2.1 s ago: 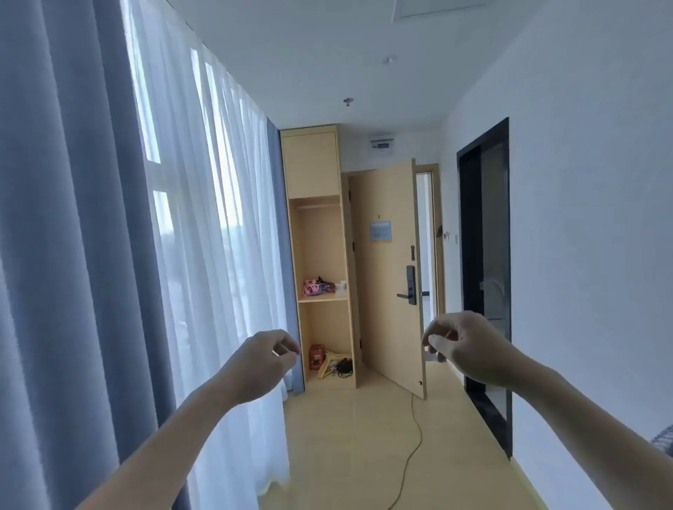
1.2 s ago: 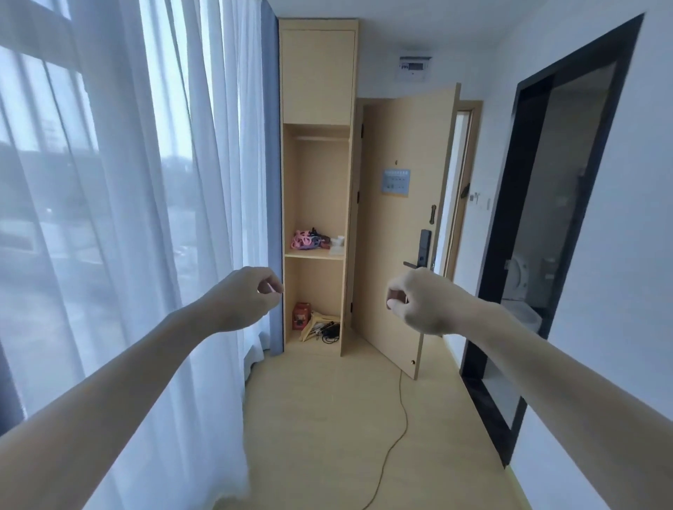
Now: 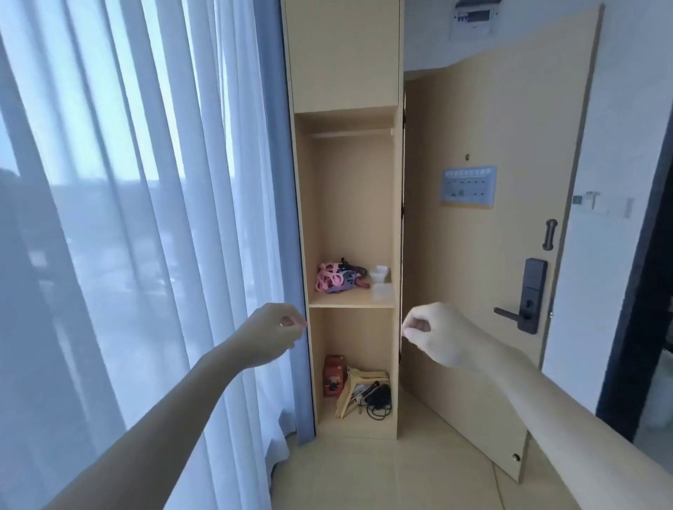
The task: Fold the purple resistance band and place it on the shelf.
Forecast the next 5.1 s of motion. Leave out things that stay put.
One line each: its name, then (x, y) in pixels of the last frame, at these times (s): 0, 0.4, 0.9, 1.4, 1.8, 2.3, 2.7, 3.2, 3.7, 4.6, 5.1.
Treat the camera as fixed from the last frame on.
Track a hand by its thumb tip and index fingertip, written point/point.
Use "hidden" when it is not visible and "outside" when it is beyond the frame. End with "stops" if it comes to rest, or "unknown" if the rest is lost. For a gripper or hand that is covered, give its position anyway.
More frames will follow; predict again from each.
purple striped resistance band: (339, 287) (339, 287) (339, 287) (339, 287) (339, 287) (339, 287) (339, 287) (339, 294) (339, 292) (344, 287) (347, 259)
left hand: (296, 326)/(308, 331) (302, 285)/(309, 288) (309, 272)/(315, 276) (328, 262)/(332, 264) (334, 264)/(338, 265) (332, 278)/(335, 277) (330, 290)/(332, 289) (330, 295)/(332, 295) (329, 294)/(331, 289) (330, 287)/(334, 283) (334, 285)/(336, 280)
right hand: (406, 330)/(405, 342) (366, 291)/(365, 297) (347, 277)/(344, 281) (362, 260)/(360, 264) (369, 259)/(366, 261) (362, 269)/(360, 271) (357, 271)/(354, 272) (341, 276)/(341, 275) (337, 284)/(341, 287) (345, 286)/(346, 281) (349, 255)/(348, 252)

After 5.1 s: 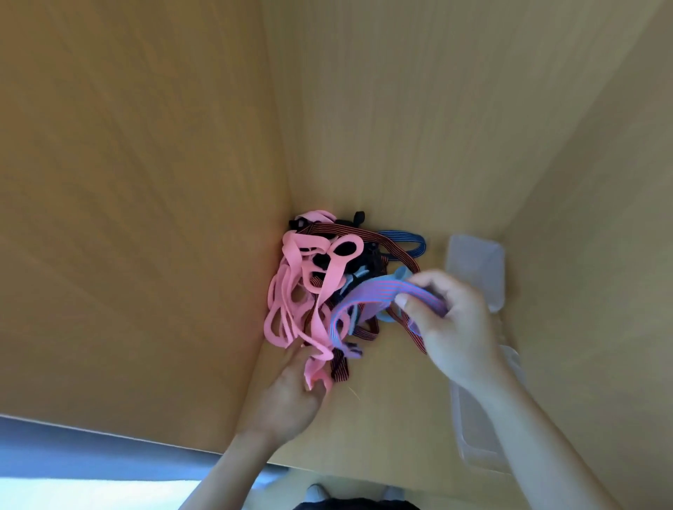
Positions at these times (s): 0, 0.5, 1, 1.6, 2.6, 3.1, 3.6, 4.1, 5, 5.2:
purple striped resistance band: (384, 292) (418, 283) (409, 287) (386, 326) (413, 323) (427, 299) (401, 361) (363, 319) (383, 419) (375, 425)
left hand: (322, 382)/(330, 354) (329, 349)/(324, 342) (381, 326)/(381, 343) (304, 340)/(300, 347) (347, 389)/(348, 384) (359, 379)/(360, 375) (299, 387)/(313, 394) (367, 387)/(366, 390) (350, 437)/(355, 432) (341, 426)/(349, 418)
right hand: (398, 297)/(397, 298) (415, 244)/(417, 248) (427, 262)/(412, 269) (445, 340)/(450, 346) unknown

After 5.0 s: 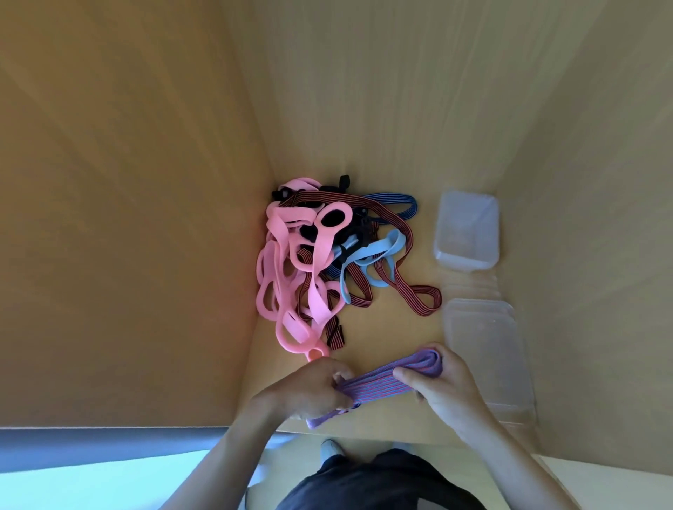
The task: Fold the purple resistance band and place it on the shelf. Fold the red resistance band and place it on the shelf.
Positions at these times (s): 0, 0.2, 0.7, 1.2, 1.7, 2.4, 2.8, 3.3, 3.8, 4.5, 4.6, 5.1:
purple striped resistance band: (379, 384) (371, 389) (358, 377) (375, 375) stops
red striped resistance band: (359, 292) (359, 292) (359, 292) (355, 287) (358, 301) (360, 271) (363, 218) (363, 121) (389, 60) (383, 255) (387, 257) (367, 287)
pink rubber loop band: (300, 276) (300, 276) (300, 276) (300, 276) (300, 276) (300, 276) (288, 271) (280, 267) (283, 274) (290, 257) stops
left hand: (347, 403)/(352, 398) (338, 393)/(346, 385) (339, 381)/(336, 354) (326, 360)/(321, 332) (318, 349)/(324, 323) (333, 356)/(334, 339) (331, 338)/(336, 320) (329, 319)/(330, 304) (377, 242)/(362, 203) (374, 216)/(410, 245) (381, 216)/(416, 241) (377, 285)/(374, 290)
right hand: (395, 373)/(411, 366) (388, 384)/(416, 393) (379, 377)/(393, 360) (329, 322)/(344, 316) (370, 322)/(368, 284) (373, 279)/(377, 279) (377, 198)/(378, 195) (394, 44)/(404, 36) outside (400, 216)/(404, 202) (395, 231)/(406, 205) (409, 271)/(395, 224)

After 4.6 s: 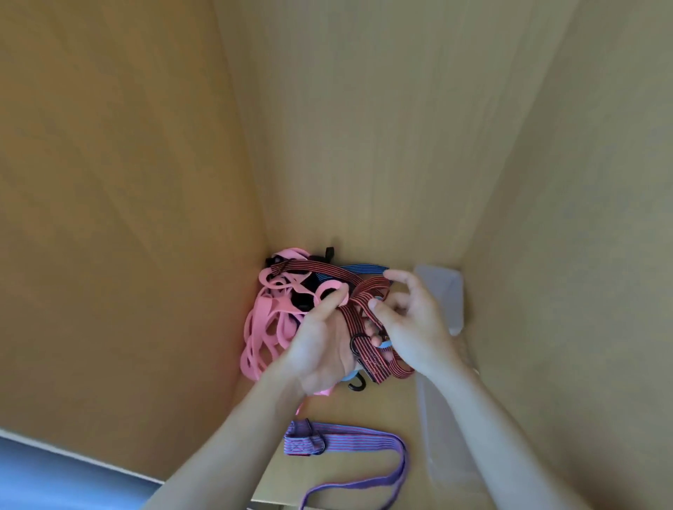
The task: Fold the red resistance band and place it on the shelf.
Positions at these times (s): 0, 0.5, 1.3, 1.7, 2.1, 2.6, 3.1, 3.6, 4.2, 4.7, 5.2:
purple striped resistance band: (355, 442) (355, 442) (355, 442) (355, 442) (355, 442) (355, 442) (355, 442) (355, 442) (348, 430) (343, 428) (334, 441)
red striped resistance band: (360, 321) (342, 345) (326, 298) (338, 273) (319, 277) (304, 319) (308, 398) (349, 462) (341, 429) (337, 429) (328, 436)
left hand: (358, 287)/(387, 309) (354, 347)/(351, 351) (293, 329)/(290, 334) (282, 310)/(285, 325) (325, 293)/(347, 321) (320, 305)/(332, 322) (348, 425)/(339, 423) outside/(334, 475) (296, 446)/(314, 434) (306, 473)/(306, 442) (314, 480)/(310, 444)
right hand: (371, 300)/(380, 279) (384, 336)/(370, 294) (389, 302)/(394, 312) (393, 288)/(393, 286) (352, 316)/(352, 303) (321, 352)/(322, 328) (363, 410)/(353, 385) (369, 491)/(372, 462) (340, 500)/(360, 455) (357, 463)/(354, 425) (340, 490)/(358, 449)

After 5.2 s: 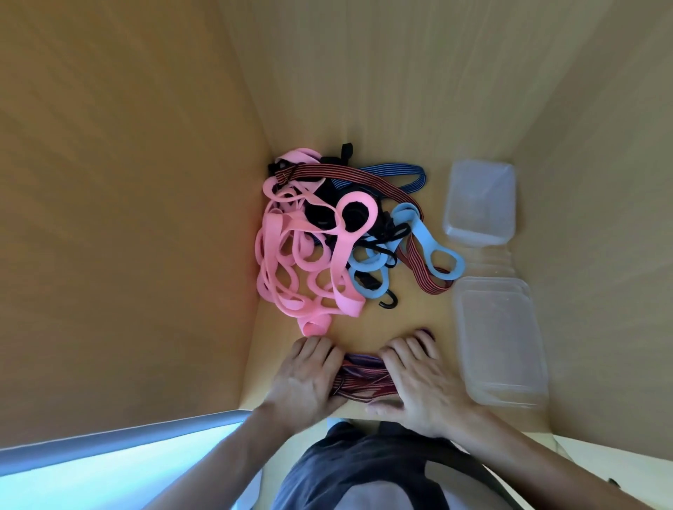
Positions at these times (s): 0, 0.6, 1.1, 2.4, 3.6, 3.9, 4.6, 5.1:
purple striped resistance band: (363, 360) (360, 338) (354, 341) (389, 341) stops
red striped resistance band: (363, 380) (343, 359) (333, 365) (412, 494) stops
red striped resistance band: (381, 186) (381, 186) (381, 186) (385, 186) (408, 85) (414, 94) outside outside
pink rubber loop band: (310, 258) (310, 258) (310, 258) (310, 258) (310, 258) (310, 258) (315, 266) (290, 227)
light blue rubber loop band: (405, 242) (405, 242) (405, 242) (405, 242) (410, 199) (392, 222) (402, 275) (402, 275)
left hand: (345, 391)/(337, 359) (358, 374)/(340, 325) (332, 376)/(322, 330) (324, 342)/(296, 298) (427, 148)/(386, 125) (391, 195)/(388, 166) (305, 190)/(317, 171) (423, 175)/(424, 115)
right hand: (370, 400)/(387, 362) (396, 361)/(383, 326) (399, 382)/(385, 333) (418, 283)/(425, 271) (401, 44)/(426, 59) (415, 34)/(437, 55) outside unknown

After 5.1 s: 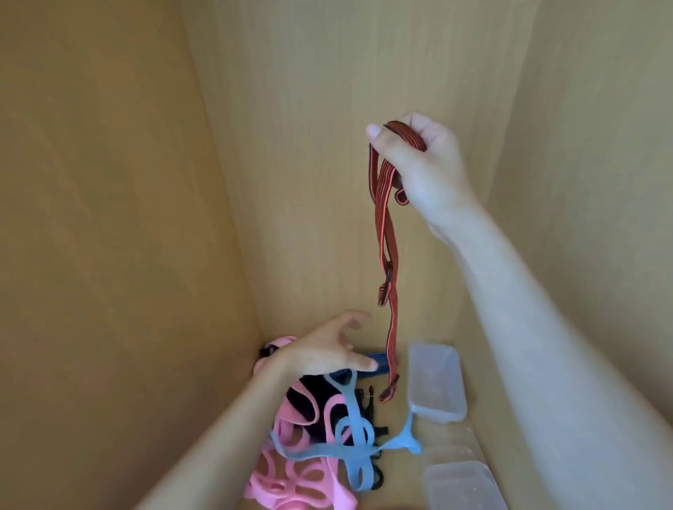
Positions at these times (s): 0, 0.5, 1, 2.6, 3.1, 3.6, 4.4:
red striped resistance band: (387, 210) (384, 195) (366, 267) (357, 372) (350, 440) outside outside
left hand: (375, 364)/(372, 321) (352, 324)/(362, 336) (359, 306)/(378, 308) (365, 368)/(378, 371) (375, 441)/(387, 438) outside outside
right hand: (369, 127)/(396, 149) (414, 128)/(432, 147) (368, 234)/(380, 252) (373, 442)/(360, 415) (404, 428)/(392, 405) outside outside

